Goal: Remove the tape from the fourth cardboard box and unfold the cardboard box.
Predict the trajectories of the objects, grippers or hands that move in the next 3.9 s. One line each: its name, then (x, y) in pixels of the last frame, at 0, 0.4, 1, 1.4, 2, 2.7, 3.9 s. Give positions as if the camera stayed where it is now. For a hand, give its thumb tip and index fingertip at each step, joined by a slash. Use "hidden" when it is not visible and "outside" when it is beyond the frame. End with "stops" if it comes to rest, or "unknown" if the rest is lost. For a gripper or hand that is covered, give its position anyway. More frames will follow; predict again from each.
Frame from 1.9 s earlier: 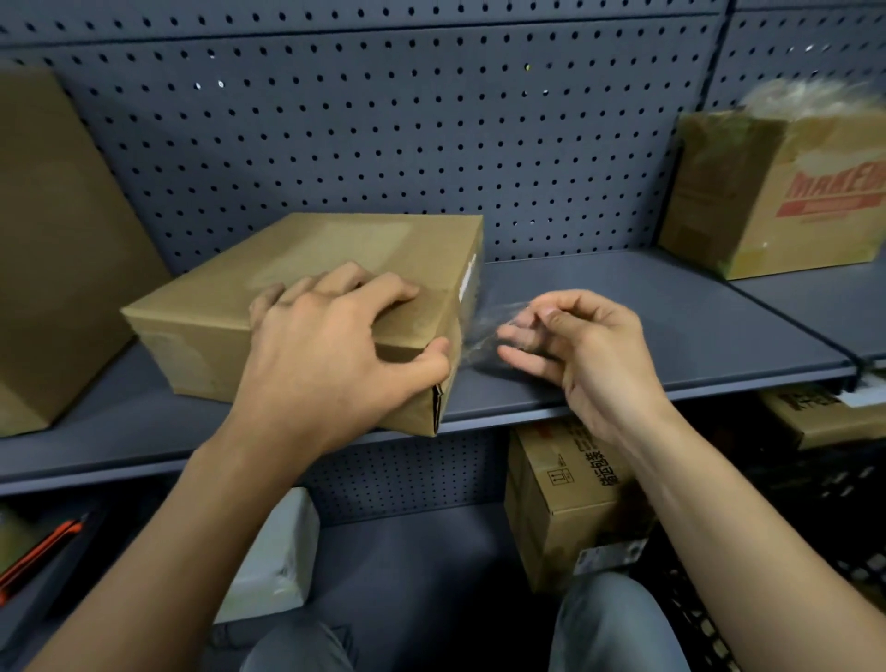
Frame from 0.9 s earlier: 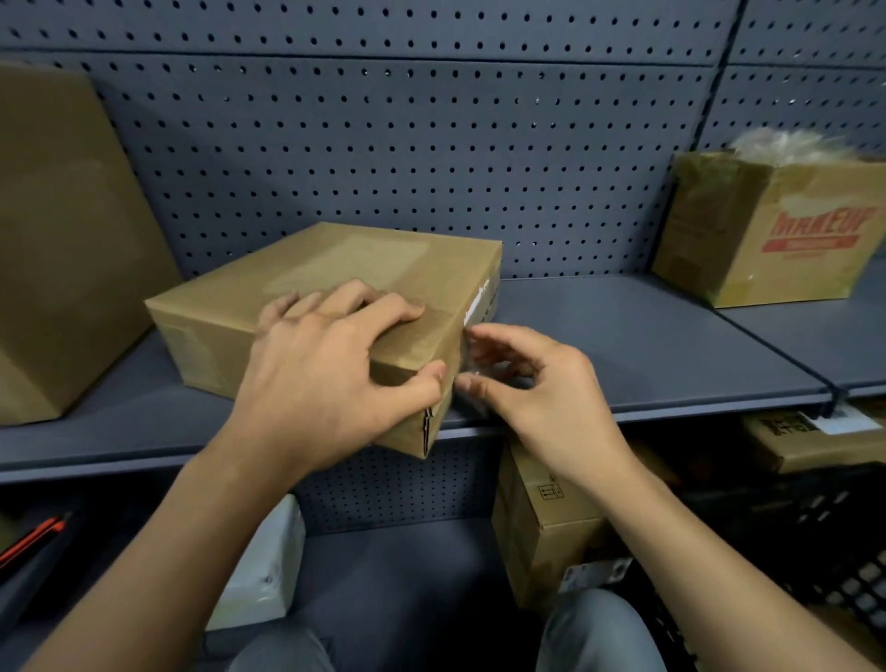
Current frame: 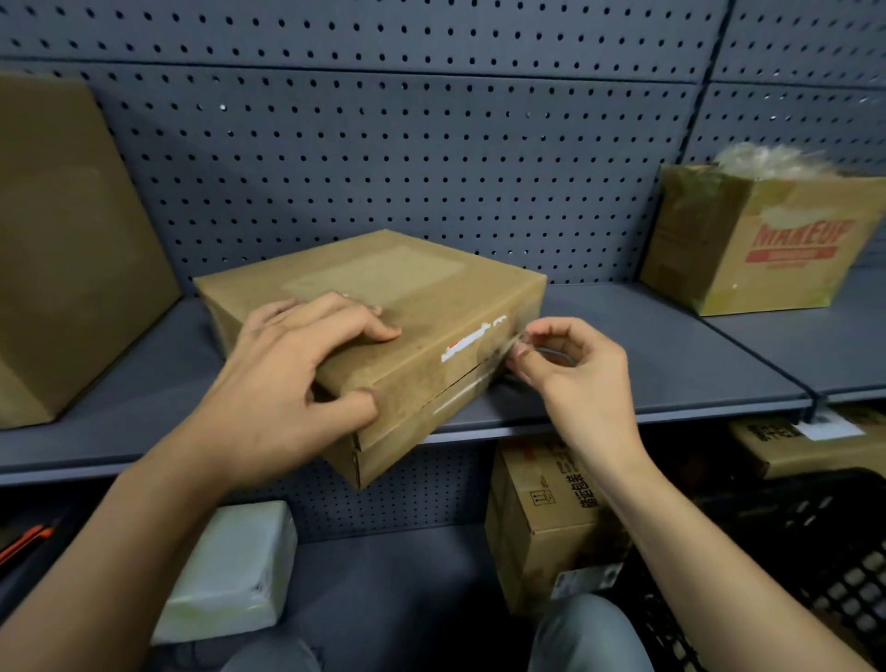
flat brown cardboard box: (377, 339) (367, 338) (392, 337) (396, 333) (392, 321) (382, 322) (375, 325)
left hand: (375, 391)/(406, 337) (377, 391)/(402, 333) (333, 389)/(383, 326) (422, 340)/(380, 320) (472, 331)/(435, 298) (437, 335)/(410, 302) (428, 348)/(404, 307)
right hand: (517, 349)/(521, 333) (478, 392)/(496, 326) (549, 349)/(544, 338) (536, 356)/(517, 348) (498, 371)/(498, 354) (514, 345)/(524, 357) (528, 368)/(518, 361)

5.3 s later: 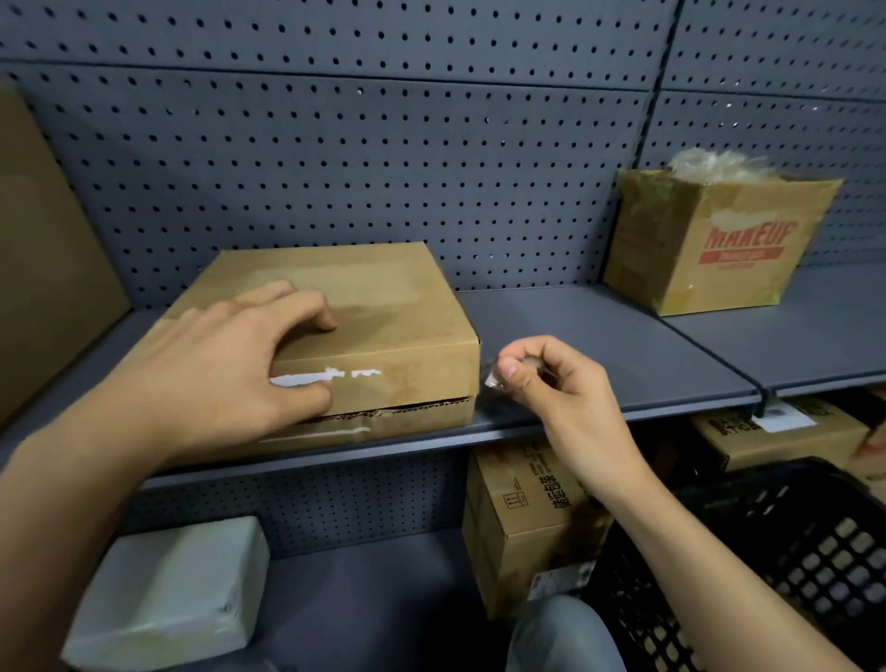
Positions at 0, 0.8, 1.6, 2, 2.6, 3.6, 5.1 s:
flat brown cardboard box: (325, 349) (318, 343) (294, 349) (290, 350) (305, 353) (318, 337) (317, 333)
crumpled clear packing tape: (504, 376) (458, 405) (454, 384) (541, 363) (531, 346) (507, 365) (486, 373)
left hand: (341, 386)/(338, 328) (434, 362)/(423, 307) (393, 374)/(398, 314) (365, 380)/(382, 320) (294, 398)/(358, 331) (411, 351)/(413, 271) (408, 349)/(412, 264)
right hand: (500, 363)/(495, 368) (445, 396)/(454, 402) (390, 411)/(420, 367) (511, 350)/(520, 368) (477, 347)/(499, 324) (458, 362)/(479, 304) (432, 355)/(474, 315)

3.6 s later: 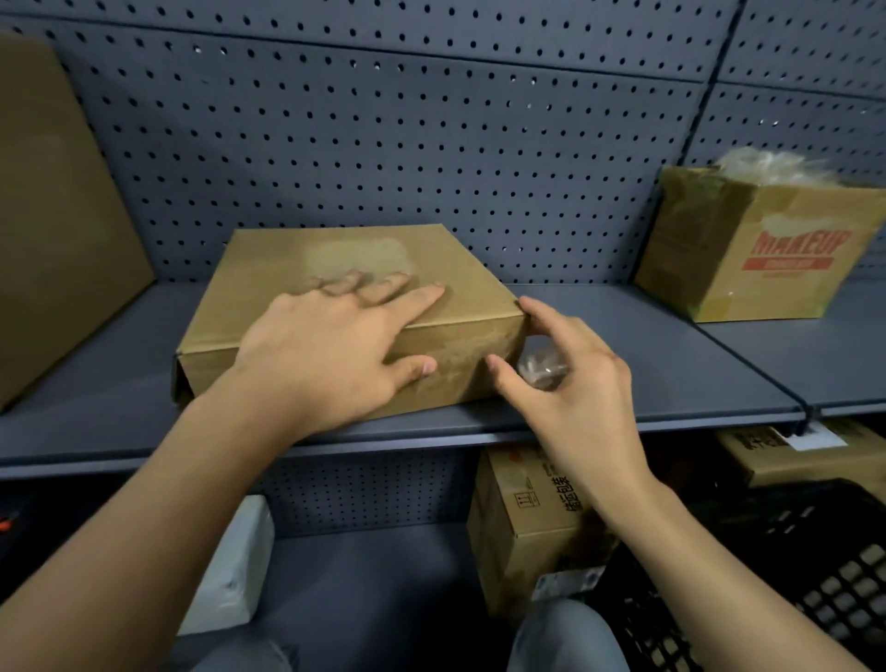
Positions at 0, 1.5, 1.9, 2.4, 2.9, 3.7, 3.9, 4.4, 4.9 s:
crumpled clear packing tape: (543, 364) (521, 371) (528, 372) (515, 378) (511, 383) (538, 393) (517, 366) (538, 369) (546, 385)
right hand: (491, 358)/(516, 298) (464, 348)/(512, 309) (476, 352)/(515, 304) (461, 350)/(477, 360) (473, 358)/(472, 370) (505, 363)/(509, 374) (479, 358)/(509, 371) (499, 349)/(530, 381) (540, 368)/(557, 387)

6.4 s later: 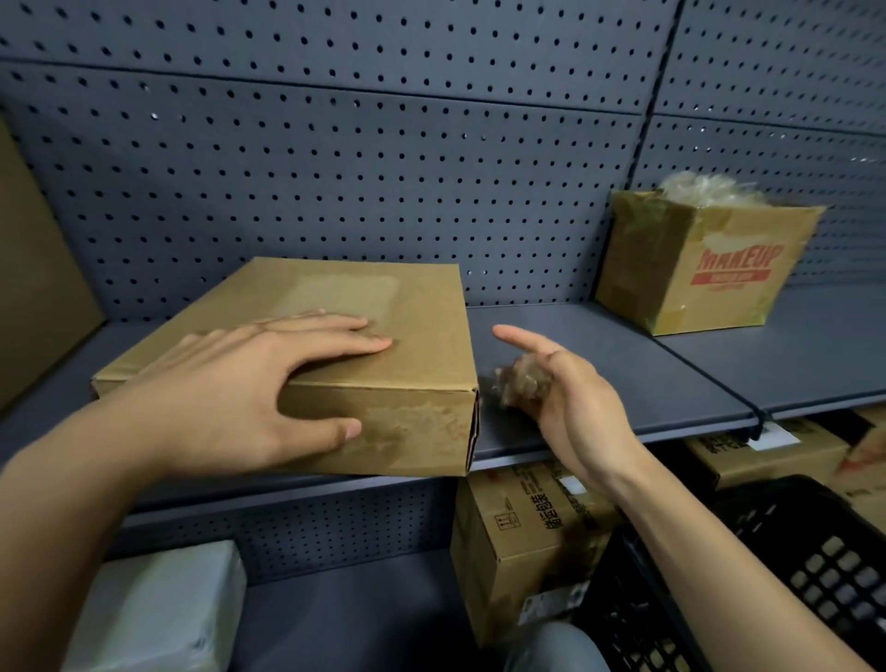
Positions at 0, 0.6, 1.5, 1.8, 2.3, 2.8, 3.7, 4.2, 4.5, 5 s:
flat brown cardboard box: (318, 363) (330, 376) (324, 375) (322, 375) (323, 375) (325, 377) (310, 370) (314, 366) (304, 371) (290, 371)
crumpled clear packing tape: (521, 381) (511, 403) (492, 397) (487, 402) (473, 387) (467, 410) (525, 364) (521, 377) (543, 383) (526, 375)
left hand: (379, 426)/(407, 315) (497, 401)/(461, 304) (433, 380)/(429, 314) (437, 393)/(428, 308) (417, 398)/(427, 306) (412, 402)/(428, 308) (384, 376)/(394, 321) (429, 392)/(425, 286) (402, 404)/(415, 287) (354, 439)/(401, 328)
right hand: (537, 353)/(488, 331) (472, 429)/(474, 393) (467, 413)/(478, 349) (425, 418)/(479, 397) (460, 393)/(460, 358) (425, 413)/(443, 401) (510, 342)/(516, 315) (488, 368)/(488, 374) (518, 385)/(516, 395) (514, 380)/(492, 381)

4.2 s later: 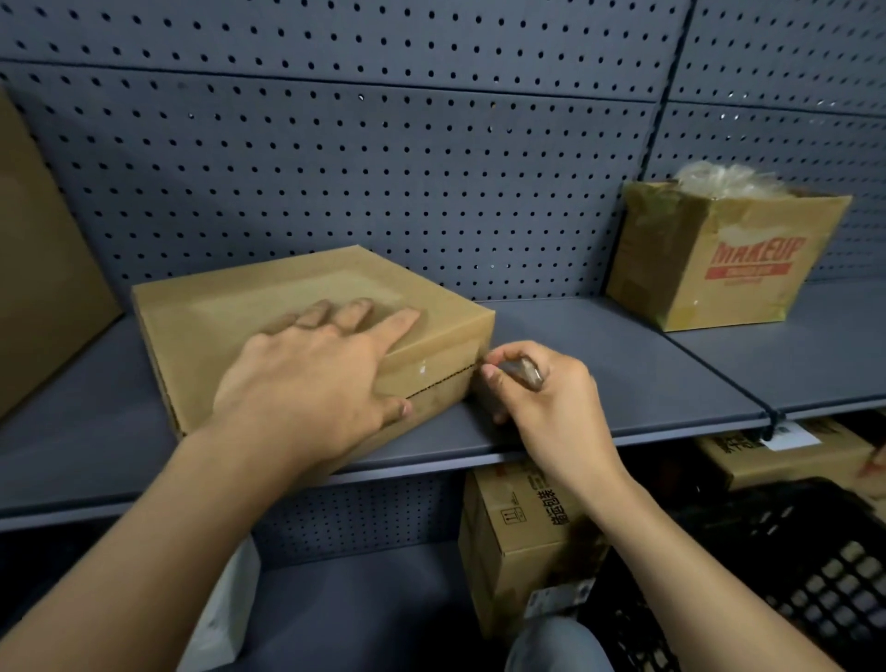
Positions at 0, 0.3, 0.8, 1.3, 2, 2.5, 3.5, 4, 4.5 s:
flat brown cardboard box: (312, 360) (301, 365) (287, 365) (281, 365) (285, 363) (330, 349) (392, 330) stops
crumpled clear packing tape: (521, 373) (542, 380) (525, 371) (505, 397) (542, 367) (526, 326) (711, 165) (699, 178) hidden
left hand: (425, 387)/(423, 281) (397, 399)/(412, 282) (350, 432)/(396, 324) (340, 437)/(386, 325) (337, 442)/(389, 332) (393, 425)/(434, 304) (517, 335)/(503, 283) (513, 329)/(502, 283) (511, 339)/(498, 293)
right hand: (487, 364)/(487, 369) (518, 381)/(515, 391) (514, 376)/(490, 377) (496, 391)/(478, 367) (514, 340)/(545, 345) (539, 320)/(531, 295) (712, 159)/(729, 148) (714, 165)/(726, 167) (730, 178)/(747, 184)

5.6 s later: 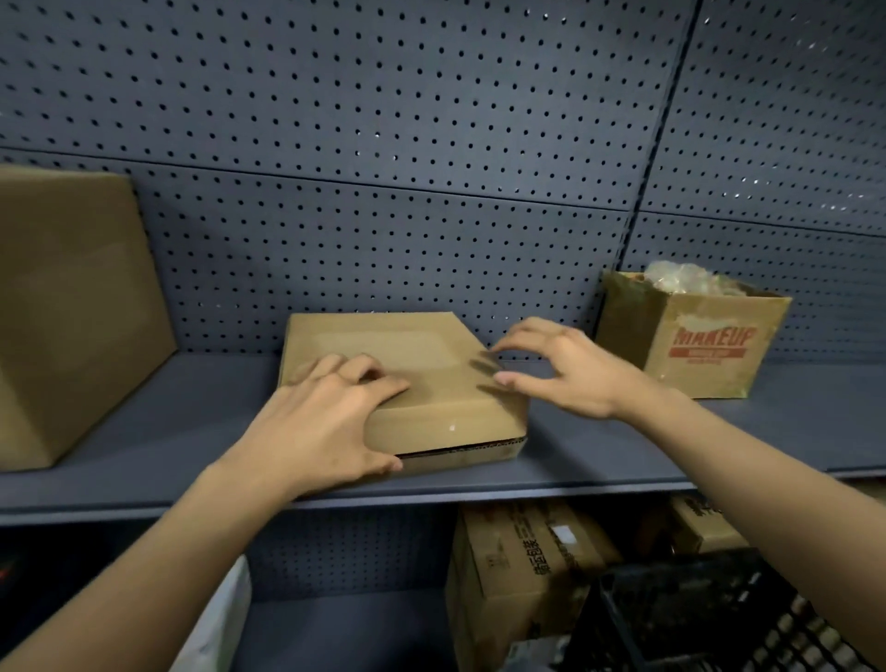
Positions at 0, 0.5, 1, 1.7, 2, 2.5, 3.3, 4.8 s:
flat brown cardboard box: (401, 391) (385, 400) (382, 401) (380, 395) (380, 401) (384, 397) (387, 337) (415, 302)
left hand: (415, 459)/(417, 364) (381, 460)/(385, 380) (367, 394)/(351, 402) (320, 430)/(254, 323) (275, 451)/(306, 357) (268, 412)/(301, 356) (295, 326)/(292, 285) (286, 319)/(289, 257)
right hand: (497, 380)/(492, 353) (464, 454)/(450, 388) (478, 379)/(477, 390) (466, 419)/(478, 346) (509, 438)/(474, 394) (513, 399)/(490, 375) (465, 309)/(474, 297) (553, 288)/(511, 263)

